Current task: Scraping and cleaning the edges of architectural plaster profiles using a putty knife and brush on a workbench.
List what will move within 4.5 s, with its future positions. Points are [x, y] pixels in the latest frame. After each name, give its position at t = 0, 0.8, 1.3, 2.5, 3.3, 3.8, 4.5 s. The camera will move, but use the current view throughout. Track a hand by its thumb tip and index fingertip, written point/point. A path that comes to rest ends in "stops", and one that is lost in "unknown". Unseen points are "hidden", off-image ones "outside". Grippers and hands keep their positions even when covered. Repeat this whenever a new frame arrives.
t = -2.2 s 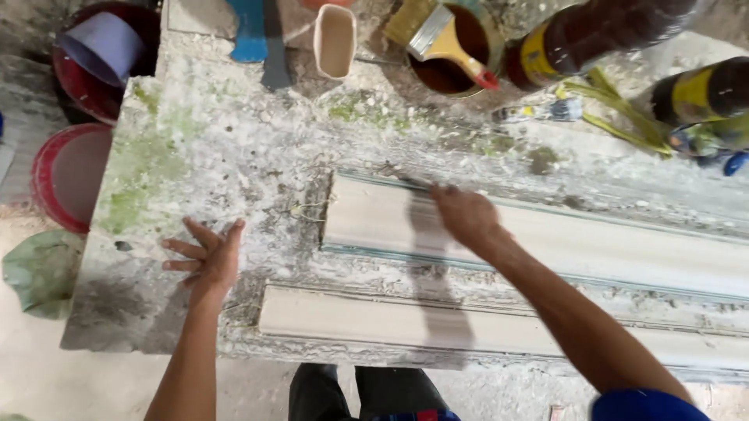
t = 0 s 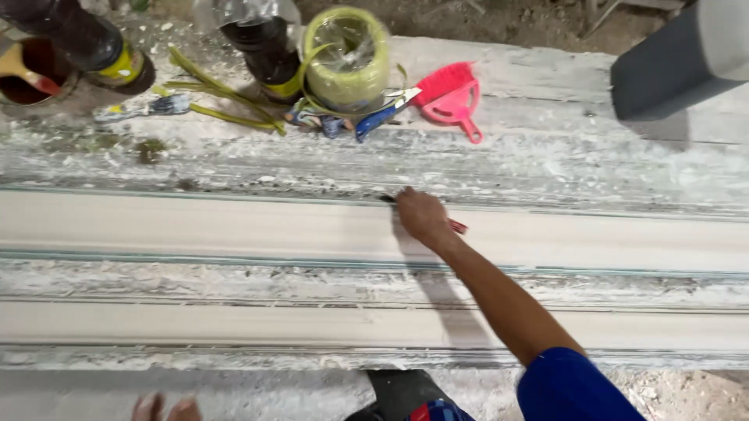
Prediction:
putty knife with red-tipped handle: [421, 213] [580, 231] [726, 249] outside outside [719, 337] [736, 343]
right hand: [414, 210]/[417, 204] [563, 228]/[564, 224] [708, 246]/[701, 238] outside outside [708, 333]/[700, 329] [721, 342]/[712, 338]

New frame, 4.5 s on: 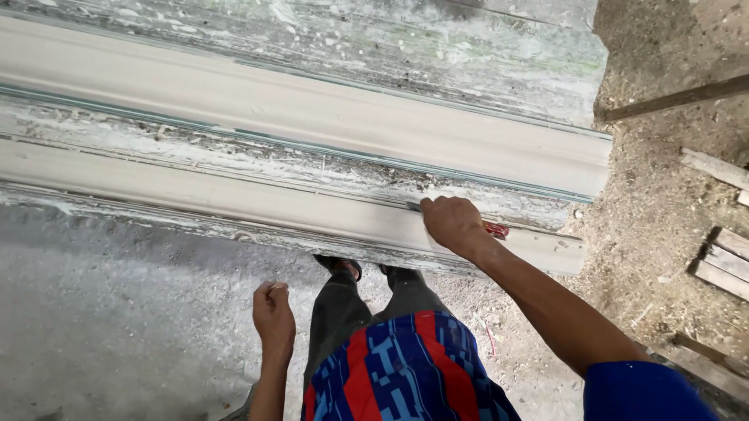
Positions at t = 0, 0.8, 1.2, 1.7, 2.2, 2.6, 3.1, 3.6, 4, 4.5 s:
putty knife with red-tipped handle: [454, 219] [645, 242] [627, 258] [536, 237] [467, 229] [375, 211] [429, 235] [301, 196] [394, 204] [531, 245]
left hand: [281, 288]/[276, 283] [324, 286]/[315, 282] [331, 283]/[321, 279] [319, 289]/[311, 284] [287, 328]/[281, 324] [270, 323]/[265, 320] [257, 322]/[253, 318] [245, 334]/[244, 332] [234, 342]/[232, 340] [267, 335]/[266, 332]
right hand: [435, 214]/[437, 212] [616, 233]/[630, 248] [625, 243]/[622, 243] [510, 234]/[506, 226] [446, 235]/[423, 224] [338, 222]/[356, 224] [404, 241]/[393, 230] [284, 198]/[287, 196] [364, 201]/[365, 190] [503, 246]/[498, 241]

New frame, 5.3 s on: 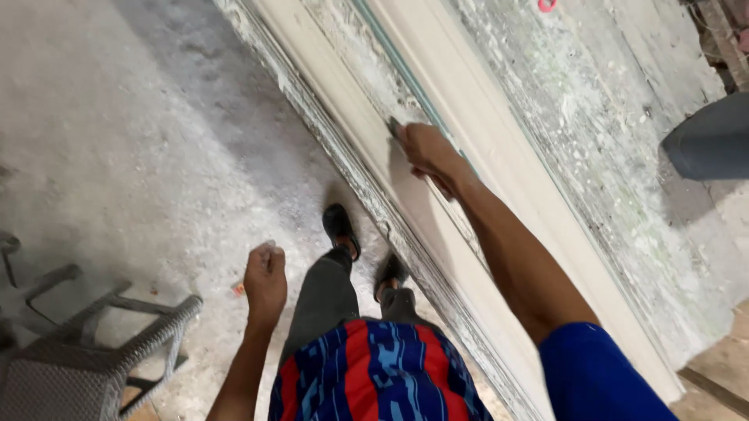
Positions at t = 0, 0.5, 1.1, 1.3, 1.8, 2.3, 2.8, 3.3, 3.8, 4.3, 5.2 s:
putty knife with red-tipped handle: [419, 157] [483, 272] [416, 175] [497, 287] [444, 206] [377, 102] [368, 80] outside [383, 66] [359, 29] outside
left hand: [279, 249]/[274, 242] [300, 226]/[296, 223] [243, 221]/[241, 218] [265, 215]/[263, 212] [281, 227]/[278, 221] [192, 174]/[193, 174] [215, 74]/[215, 73] outside outside outside outside
right hand: [404, 133]/[408, 150] [472, 247]/[471, 266] [402, 158]/[406, 177] [484, 265]/[490, 278] [424, 193]/[436, 201] [363, 87]/[370, 98] [352, 65]/[361, 72] outside [364, 49]/[374, 73] [340, 12]/[354, 46] outside

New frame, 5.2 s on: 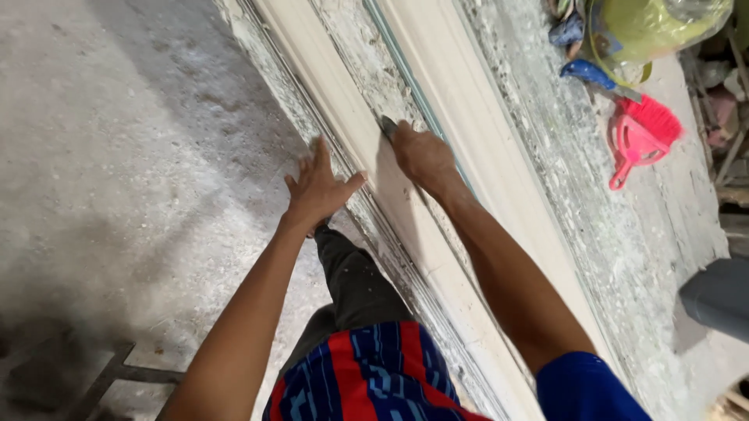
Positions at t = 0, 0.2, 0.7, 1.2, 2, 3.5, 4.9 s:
putty knife with red-tipped handle: [411, 149] [471, 261] [422, 147] [441, 172] [388, 34] outside [371, 57]
left hand: [363, 176]/[315, 133] [336, 127]/[273, 83] [330, 47]/[261, 33] [329, 27]/[274, 20] outside outside outside
right hand: [392, 137]/[403, 150] [454, 247]/[458, 247] [405, 130]/[419, 149] [428, 161]/[434, 171] [372, 20]/[373, 24] outside [363, 48]/[368, 36]

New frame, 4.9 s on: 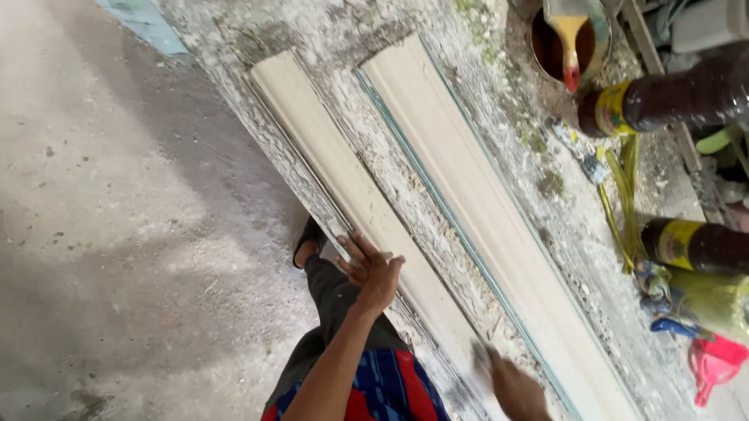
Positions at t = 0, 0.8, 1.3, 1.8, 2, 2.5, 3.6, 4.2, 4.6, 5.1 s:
putty knife with red-tipped handle: [501, 375] [380, 155] [321, 60] [386, 171] [312, 49] [381, 165] [314, 17] [335, 63] [381, 133] [442, 267]
left hand: [401, 254]/[355, 231] [370, 223]/[331, 191] [290, 57]/[243, 47] [284, 49]/[236, 44] [292, 56]/[244, 45] [285, 44]/[236, 27] [291, 47]/[237, 28] [291, 50]/[233, 21] [289, 46]/[239, 23] [270, 74]/[232, 54]
right hand: [490, 363]/[488, 341] [368, 153]/[364, 141] [323, 67]/[310, 47] [377, 167]/[367, 149] [311, 53]/[305, 36] [365, 145]/[374, 154] outside/[309, 26] [318, 45]/[333, 60] [363, 122]/[373, 145] [434, 256]/[435, 246]

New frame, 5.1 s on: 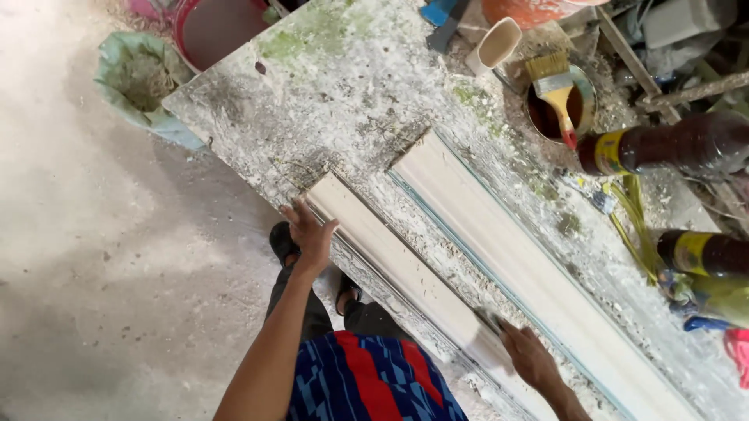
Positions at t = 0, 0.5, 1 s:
putty knife with red-tipped handle: [514, 343] [383, 246] [420, 257]
left hand: [333, 217]/[290, 202] [270, 294]/[248, 276] [208, 338]/[194, 334]
right hand: [505, 335]/[500, 320] [369, 241]/[364, 230] [405, 257]/[399, 241]

